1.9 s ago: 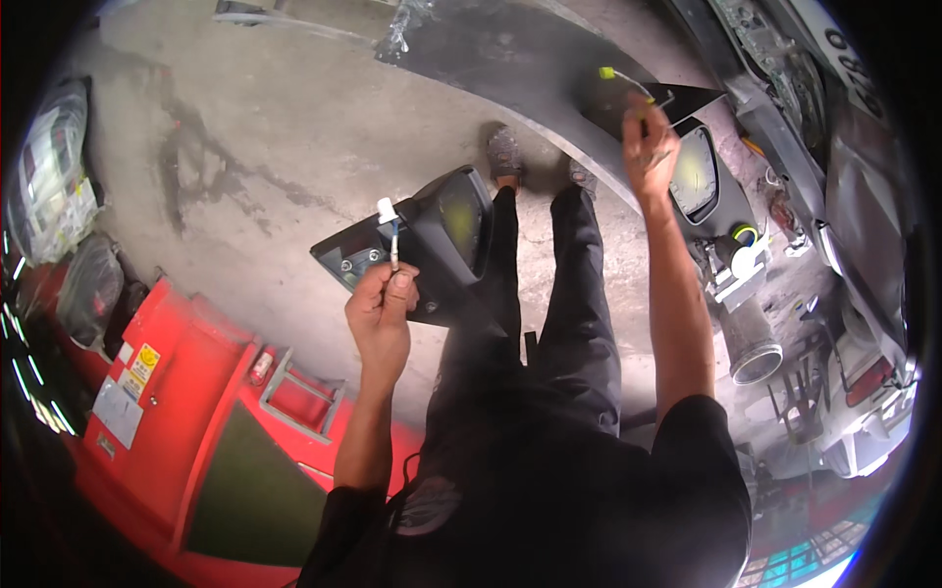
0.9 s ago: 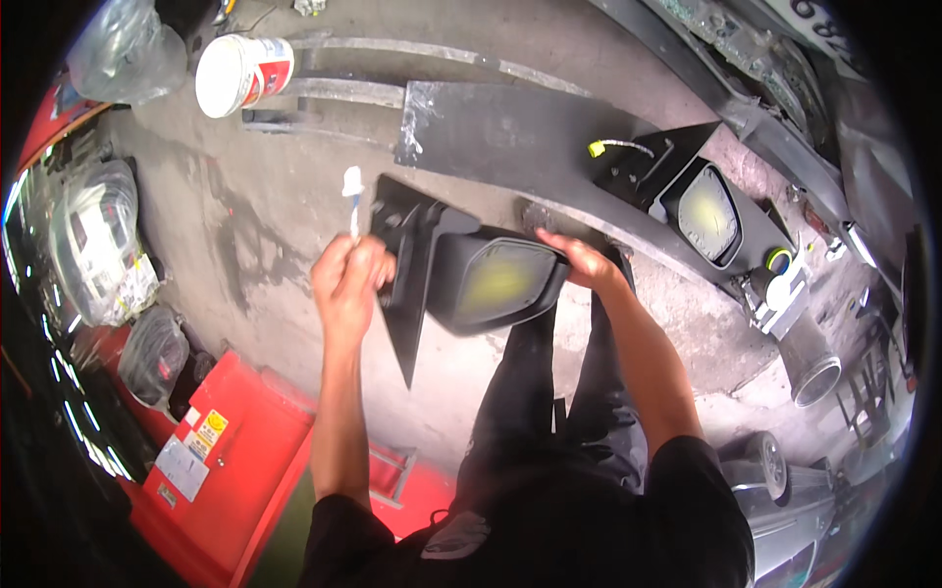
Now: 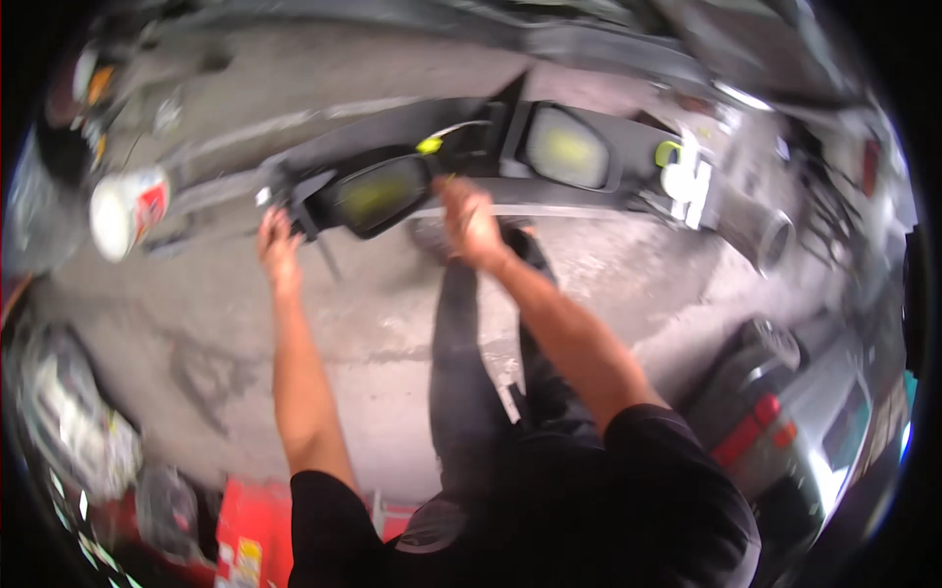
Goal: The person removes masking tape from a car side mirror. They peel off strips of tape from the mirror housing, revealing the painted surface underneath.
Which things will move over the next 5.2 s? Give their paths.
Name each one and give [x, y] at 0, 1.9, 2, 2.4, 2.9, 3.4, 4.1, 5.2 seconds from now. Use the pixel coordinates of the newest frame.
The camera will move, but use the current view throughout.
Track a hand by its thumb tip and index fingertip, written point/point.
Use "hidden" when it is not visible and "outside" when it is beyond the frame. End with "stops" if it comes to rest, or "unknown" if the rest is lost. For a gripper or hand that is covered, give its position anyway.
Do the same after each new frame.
black side mirror with white connector: [365, 197] [441, 189] stops
white cloth strip: [692, 187] [686, 169] [686, 169] [726, 231] [713, 265] [714, 230] [670, 200] [689, 226]
small yellow tape scrap: hidden [724, 269] [722, 271] [727, 279] [640, 232] stops
left hand: [279, 215]/[273, 206] [708, 207]/[700, 201] [706, 206]/[700, 202] [742, 257]/[745, 255] [723, 283]/[724, 276] [706, 262]/[705, 255] [683, 231]/[678, 228] [722, 222]/[717, 215]
right hand: [448, 196]/[442, 190] [729, 270]/[727, 266] [727, 272]/[724, 269] [730, 276]/[729, 271] [734, 278]/[731, 271] [727, 246]/[723, 237] [684, 223]/[673, 217] [707, 236]/[700, 231]

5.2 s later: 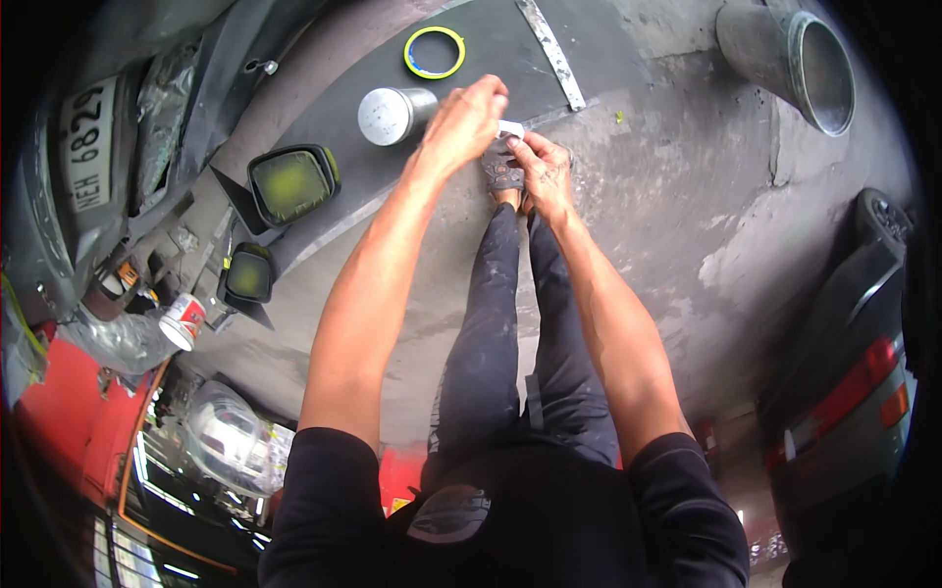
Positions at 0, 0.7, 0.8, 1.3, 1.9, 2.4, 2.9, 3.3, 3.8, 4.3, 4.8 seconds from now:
metal spray gun with cup: [408, 115] [408, 115] [408, 115] [408, 115] [408, 115] [427, 105] [544, 130] hidden hidden hidden hidden
white cloth strip: [508, 129] [489, 117] [496, 124] [506, 135] [505, 135] [506, 118] [719, 191] hidden hidden hidden hidden
flat metal mixing stick: [552, 53] [552, 53] [552, 53] [552, 53] [552, 53] [562, 36] [790, 236] hidden hidden hidden hidden
left hand: [502, 102]/[500, 92] [485, 121]/[486, 113] [488, 121]/[489, 114] [491, 133]/[493, 122] [480, 111]/[472, 106] [432, 112]/[391, 62] [577, 167]/[510, 18] unknown
right hand: [511, 142]/[504, 136] [496, 135]/[496, 126] [500, 139]/[496, 135] [513, 133]/[500, 133] [531, 152]/[533, 149] [583, 72]/[590, 67] [809, 314]/[809, 295] unknown

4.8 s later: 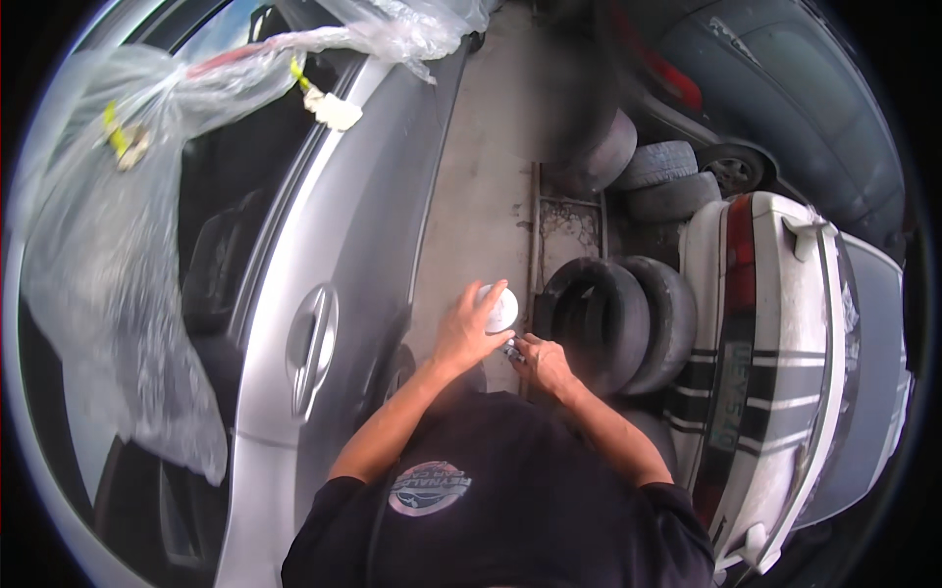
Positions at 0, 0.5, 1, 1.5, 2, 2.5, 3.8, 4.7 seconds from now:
metal spray gun with cup: [505, 323] [569, 98] [555, 14] outside outside outside outside outside
left hand: [507, 332]/[502, 281] [500, 51]/[504, 52] [472, 47]/[472, 52] [485, 19]/[486, 24] outside outside outside outside
right hand: [515, 360]/[518, 347] [564, 112]/[570, 113] [553, 20]/[558, 21] outside outside outside outside outside

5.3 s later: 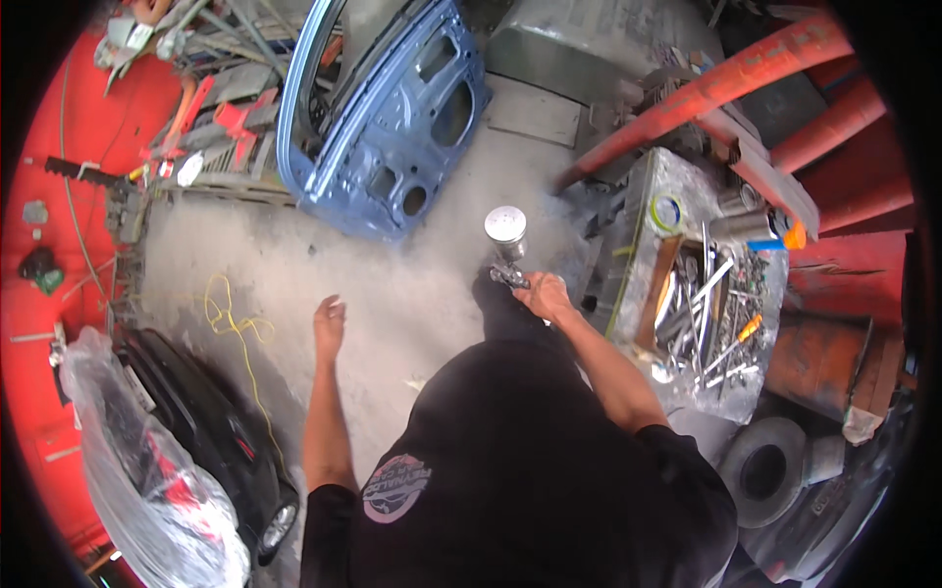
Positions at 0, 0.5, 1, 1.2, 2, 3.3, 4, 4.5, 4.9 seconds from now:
metal spray gun with cup: [508, 248] [473, 108] [557, 23] [587, 20] [594, 8] [616, 23] [666, 52] [696, 78] [696, 76]
white cloth strip: hidden hidden hidden hidden outside [651, 3] [679, 23] [688, 39] [695, 52]
flat metal mixing stick: hidden hidden hidden hidden [679, 15] [688, 22] [702, 28] [705, 26] [692, 22]
pale green sanding block: hidden [688, 64] [688, 64] [688, 64] [688, 64] [684, 49] [700, 51] [703, 46] [684, 34]
flat tan wooden block: hidden [675, 55] [675, 55] [675, 55] [667, 41] [706, 55] stops
left hand: [342, 305]/[338, 296] [493, 46]/[474, 19] outside outside outside [643, 1]/outside [681, 21]/[683, 16] [705, 47]/[707, 43] [701, 44]/[706, 43]
right hand: [518, 291]/[525, 282] [506, 98]/[508, 94] outside outside [673, 41]/[679, 44] [683, 46]/[690, 55] [699, 52]/[706, 63] [698, 50]/[701, 61] [680, 44]/[689, 52]

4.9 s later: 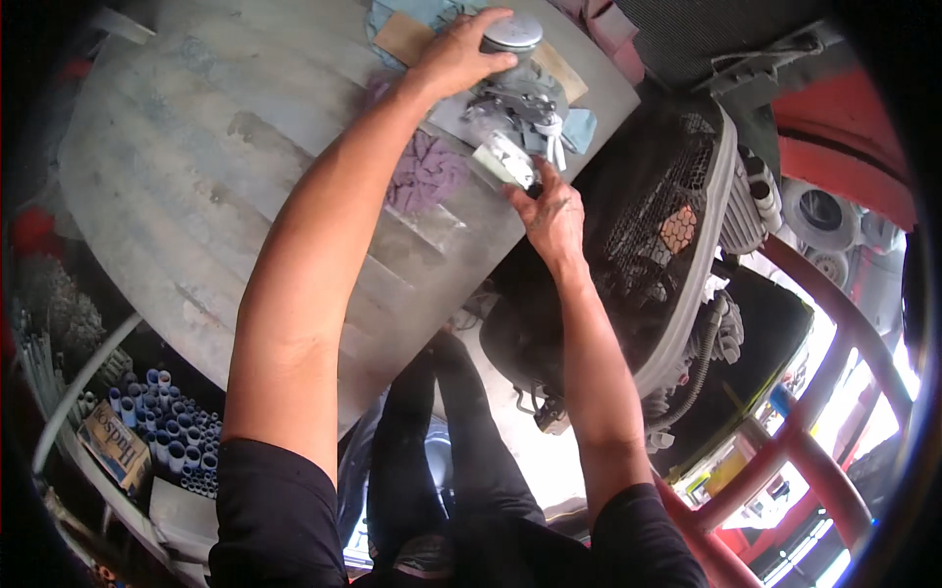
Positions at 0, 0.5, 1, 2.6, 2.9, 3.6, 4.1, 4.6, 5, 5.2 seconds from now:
flat metal mixing stick: [508, 154] [434, 135] [434, 135] hidden hidden hidden hidden hidden hidden hidden
pale green sanding block: [493, 166] [430, 127] [430, 127] hidden hidden hidden hidden hidden hidden hidden
purple rag: [422, 169] [422, 169] [420, 153] [437, 133] [437, 133] hidden hidden hidden hidden hidden
left hand: [514, 55]/[501, 9] [477, 69]/[455, 28] [417, 143]/[412, 124] [436, 521]/[435, 511] [534, 509]/[528, 494] [671, 516]/[667, 507] [705, 493]/[701, 487] [755, 441]/[753, 436] [821, 373]/[817, 367] [833, 349]/[830, 344]
right hand: [509, 190]/[538, 161] [550, 124]/[575, 93] [520, 107]/[518, 86] [525, 559]/[525, 549] [558, 563]/[558, 554] [634, 532]/[635, 527] [667, 523]/[665, 519] [759, 449]/[758, 445] [781, 407]/[779, 404] [800, 378]/[797, 375]

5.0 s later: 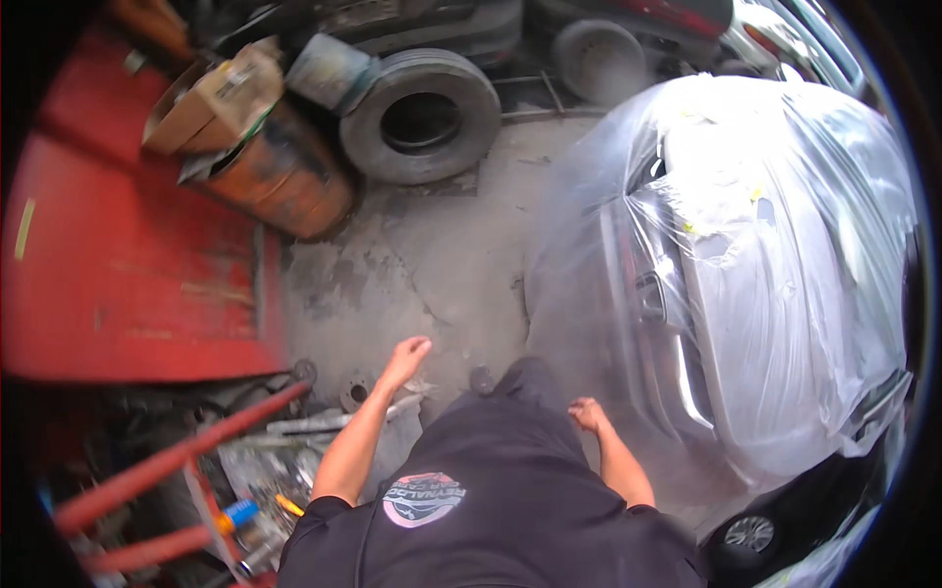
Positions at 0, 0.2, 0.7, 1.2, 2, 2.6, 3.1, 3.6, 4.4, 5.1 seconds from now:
left hand: [429, 344]/[428, 342] [456, 235]/[454, 236] [427, 107]/[426, 114] [525, 4]/[523, 6] [668, 24]/[666, 26] [762, 39]/[763, 41] [773, 63]/[772, 65] [800, 95]/[798, 96] [828, 114]/[827, 116] [841, 116]/[840, 117]
right hand: [570, 410]/[570, 403] [565, 312]/[562, 312] [555, 69]/[555, 74] [604, 32]/[604, 36] [717, 35]/[716, 39] [768, 63]/[768, 65] [797, 96]/[796, 99] [824, 122]/[824, 125] [848, 140]/[847, 142] [854, 144]/[853, 144]

